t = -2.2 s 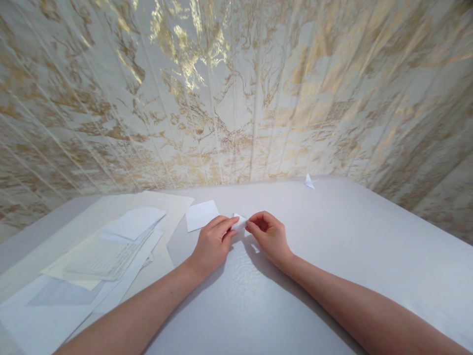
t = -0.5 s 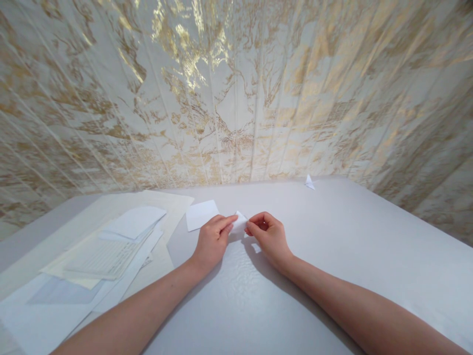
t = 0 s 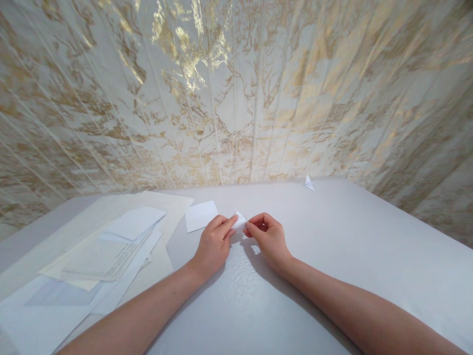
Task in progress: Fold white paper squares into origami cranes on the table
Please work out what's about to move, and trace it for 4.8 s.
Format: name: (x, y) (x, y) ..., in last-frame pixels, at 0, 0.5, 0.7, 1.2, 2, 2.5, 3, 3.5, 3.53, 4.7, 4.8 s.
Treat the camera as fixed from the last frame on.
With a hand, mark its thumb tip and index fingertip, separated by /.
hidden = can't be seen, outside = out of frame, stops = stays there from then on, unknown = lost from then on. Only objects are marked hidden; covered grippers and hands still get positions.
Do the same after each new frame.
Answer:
partly folded white origami paper: (239, 223) (239, 223) (238, 223) (238, 225) (239, 227) (235, 223) (235, 228) (236, 226) (236, 226) (236, 232) (238, 231)
left hand: (232, 229)/(241, 218) (234, 227)/(238, 226) (236, 230)/(237, 229) (240, 236)/(234, 236) (236, 227)/(237, 231) (234, 223)/(232, 229) (235, 226)/(228, 233) (237, 230)/(231, 224) (237, 230)/(231, 220) (237, 231)/(236, 233) (235, 229)/(234, 231)
right hand: (247, 224)/(250, 226) (247, 226)/(249, 228) (250, 226)/(248, 230) (250, 234)/(242, 238) (247, 232)/(240, 231) (247, 230)/(243, 232) (244, 231)/(245, 234) (243, 230)/(243, 233) (243, 230)/(244, 233) (242, 236)/(242, 241) (243, 234)/(241, 235)

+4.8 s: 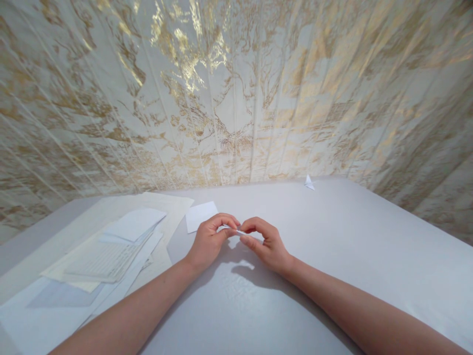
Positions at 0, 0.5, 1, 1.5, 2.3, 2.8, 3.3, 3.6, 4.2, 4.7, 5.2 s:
left hand: (235, 229)/(234, 232) (234, 228)/(230, 213) (238, 227)/(230, 230) (239, 229)/(230, 229) (239, 232)/(229, 226) (238, 227)/(233, 226) (238, 230)/(234, 230) (236, 230)/(230, 220) (235, 232)/(236, 218) (238, 233)/(236, 215) (237, 231)/(232, 215)
right hand: (243, 234)/(241, 236) (240, 234)/(242, 235) (240, 239)/(240, 237) (239, 238)/(242, 235) (241, 234)/(243, 233) (240, 237)/(242, 234) (240, 237)/(242, 233) (246, 233)/(246, 230) (245, 238)/(240, 227) (245, 233)/(243, 222) (245, 228)/(248, 220)

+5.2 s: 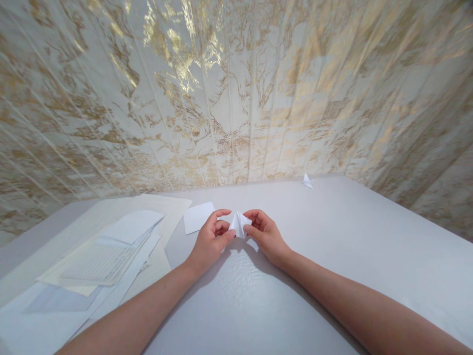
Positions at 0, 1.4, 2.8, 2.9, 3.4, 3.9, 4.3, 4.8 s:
right hand: (243, 228)/(246, 220) (241, 236)/(236, 230) (242, 230)/(238, 233) (241, 231)/(239, 234) (241, 234)/(239, 236) (240, 234)/(238, 232) (241, 231)/(245, 223) (245, 226)/(244, 227)

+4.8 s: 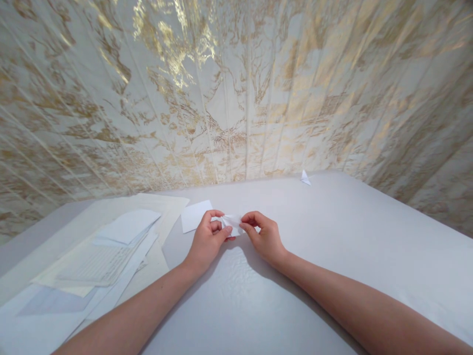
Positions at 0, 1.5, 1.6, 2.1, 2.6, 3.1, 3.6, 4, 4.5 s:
partly folded white origami paper: (232, 224) (230, 224) (231, 224) (229, 233) (229, 234) (229, 233) (232, 231) stops
left hand: (234, 227)/(224, 217) (234, 229)/(224, 217) (230, 225)/(225, 217) (230, 226)/(232, 224) (232, 223)/(233, 224) (234, 228)/(233, 227) (227, 220)/(230, 223) (230, 228)/(235, 224) (231, 228)/(231, 232)
right hand: (242, 224)/(242, 225) (242, 227)/(236, 229) (244, 226)/(237, 230) (243, 230)/(236, 238) (243, 233)/(234, 238) (243, 232)/(236, 235) (239, 229)/(240, 227) (241, 226)/(242, 224) (242, 228)/(238, 229)

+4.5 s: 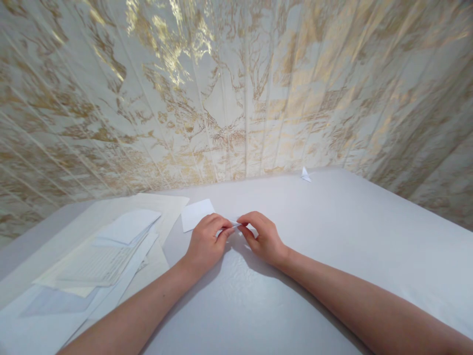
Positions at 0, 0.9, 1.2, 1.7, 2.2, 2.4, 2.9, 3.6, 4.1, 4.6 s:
left hand: (231, 226)/(232, 231) (227, 224)/(223, 220) (229, 225)/(227, 219) (229, 225)/(229, 222) (232, 226)/(234, 227) (231, 226)/(234, 228) (231, 227)/(226, 215) (237, 225)/(237, 221) (233, 227)/(233, 231) (234, 228)/(227, 214)

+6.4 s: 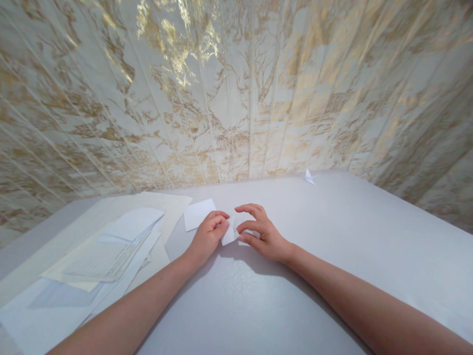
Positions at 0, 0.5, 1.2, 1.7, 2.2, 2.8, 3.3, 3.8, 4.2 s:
partly folded white origami paper: (232, 230) (231, 230) (226, 215) (232, 219) (233, 222) (232, 229) (234, 224) (236, 225) (237, 221)
left hand: (229, 221)/(228, 234) (226, 220)/(226, 232) (229, 223)/(224, 221) (229, 225)/(225, 218) (230, 223)/(230, 223) (231, 225)/(227, 223) (230, 224)/(230, 217) (231, 226)/(239, 218) (232, 225)/(239, 219)
right hand: (238, 237)/(237, 237) (238, 233)/(238, 239) (238, 227)/(245, 213) (244, 223)/(243, 226) (242, 227)/(240, 229) (241, 227)/(240, 230) (245, 224)/(244, 231) stops

